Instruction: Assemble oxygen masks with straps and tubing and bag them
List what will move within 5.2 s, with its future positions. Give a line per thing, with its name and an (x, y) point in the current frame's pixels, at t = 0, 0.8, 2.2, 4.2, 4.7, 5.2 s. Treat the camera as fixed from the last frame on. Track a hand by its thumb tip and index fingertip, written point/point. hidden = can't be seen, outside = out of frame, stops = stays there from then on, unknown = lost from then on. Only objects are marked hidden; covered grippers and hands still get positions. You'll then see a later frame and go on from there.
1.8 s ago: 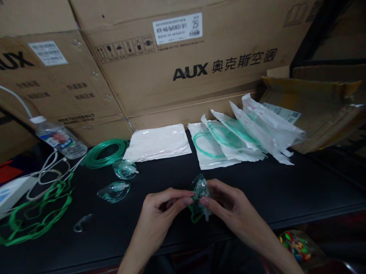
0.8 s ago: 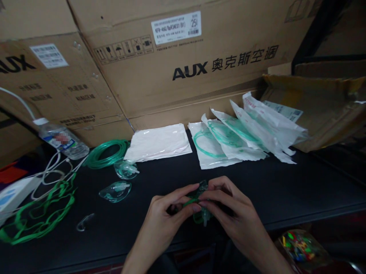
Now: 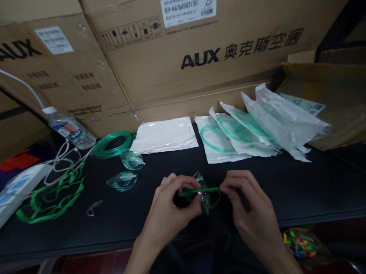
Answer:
clear oxygen mask with green strap: (201, 193) (197, 185) hidden hidden hidden hidden
coiled green oxygen tubing: (114, 145) (114, 145) (117, 147) (104, 104) (185, 184) (180, 183)
left hand: (194, 196)/(198, 190) (190, 181)/(188, 178) (124, 134)/(121, 136) (128, 116)/(126, 132) (203, 216)/(204, 203) (134, 152)/(134, 147)
right hand: (228, 186)/(223, 193) (215, 202)/(201, 180) unknown

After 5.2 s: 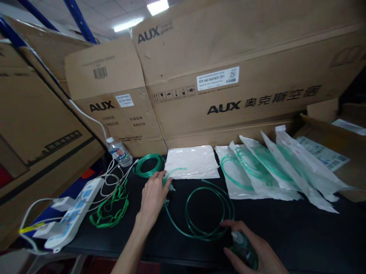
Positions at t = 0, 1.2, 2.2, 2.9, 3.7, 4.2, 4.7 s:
clear oxygen mask with green strap: hidden (232, 207) (222, 205) (238, 224) (248, 231) (261, 242) (238, 227)
coiled green oxygen tubing: (206, 212) (210, 222) (207, 220) (215, 237) (215, 233) (221, 235) (207, 219)
left hand: (168, 179)/(167, 174) (205, 190)/(208, 189) (191, 197)/(193, 198) (175, 229)/(190, 228) (195, 252)/(201, 238) (207, 256)/(206, 243) (215, 253)/(221, 238)

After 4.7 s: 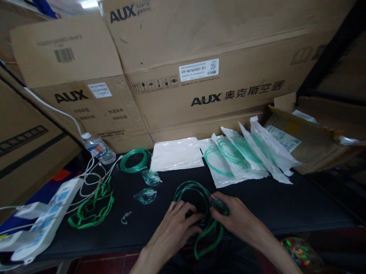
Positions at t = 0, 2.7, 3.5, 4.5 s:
clear oxygen mask with green strap: (219, 206) (201, 250) (212, 231) (225, 209)
left hand: (200, 231)/(205, 217) (199, 179)/(204, 174) (201, 179)/(204, 180) (204, 192)/(208, 192)
right hand: (214, 209)/(210, 209) (196, 253)/(192, 258) (209, 238)/(204, 230) (220, 201)/(214, 195)

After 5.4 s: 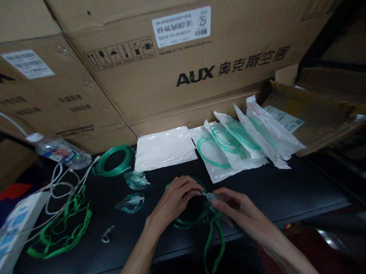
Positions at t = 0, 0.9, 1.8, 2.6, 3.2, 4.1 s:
clear oxygen mask with green strap: (218, 207) (217, 204) (210, 208) (219, 208) (217, 218) (216, 205)
coiled green oxygen tubing: (188, 203) (184, 207) (183, 207) (189, 217) (189, 211) (190, 177)
left hand: (199, 192)/(204, 192) (196, 200)/(200, 200) (194, 199)/(204, 199) (176, 197)/(176, 183) (177, 192)/(175, 199) (181, 176)/(179, 183)
right hand: (208, 200)/(208, 203) (204, 204)/(205, 213) (204, 205)/(200, 209) (204, 191)/(209, 199) (210, 202)/(207, 204) (209, 174)/(204, 187)

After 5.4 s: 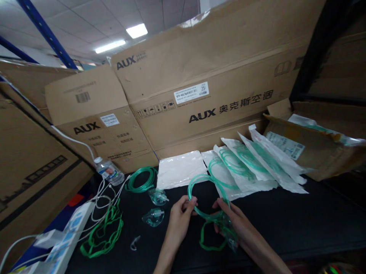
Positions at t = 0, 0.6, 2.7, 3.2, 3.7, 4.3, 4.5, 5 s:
clear oxygen mask with green strap: (228, 231) (229, 232) hidden outside outside outside outside outside
coiled green oxygen tubing: (207, 197) (207, 200) hidden outside outside (248, 257) (234, 254) (236, 251)
white and clear plastic pouch: (181, 169) (179, 170) (206, 201) (207, 198) (208, 202) (205, 212) (217, 220) (211, 224)
left hand: (197, 197)/(197, 204) (160, 174)/(157, 172) (208, 246)/(216, 232) (201, 228)/(207, 226) (209, 233)/(216, 230) (218, 246)/(224, 242) (236, 260)/(241, 260) (238, 262)/(244, 262)

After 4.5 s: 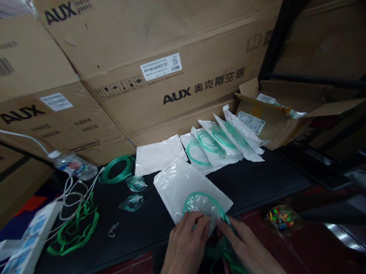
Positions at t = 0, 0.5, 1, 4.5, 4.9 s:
clear oxygen mask with green strap: (230, 255) (238, 252) (220, 226) hidden hidden
coiled green oxygen tubing: (205, 219) (207, 216) (199, 200) hidden hidden
white and clear plastic pouch: (190, 195) (186, 199) (200, 196) (244, 131) (242, 122)
left hand: (205, 223)/(209, 222) (206, 225)/(212, 223) (212, 233)/(218, 232) (191, 185)/(185, 176) (198, 170)/(195, 158)
right hand: (215, 217)/(213, 225) (225, 216)/(221, 210) (216, 207)/(208, 206) (250, 147)/(277, 129) (256, 147)/(250, 139)

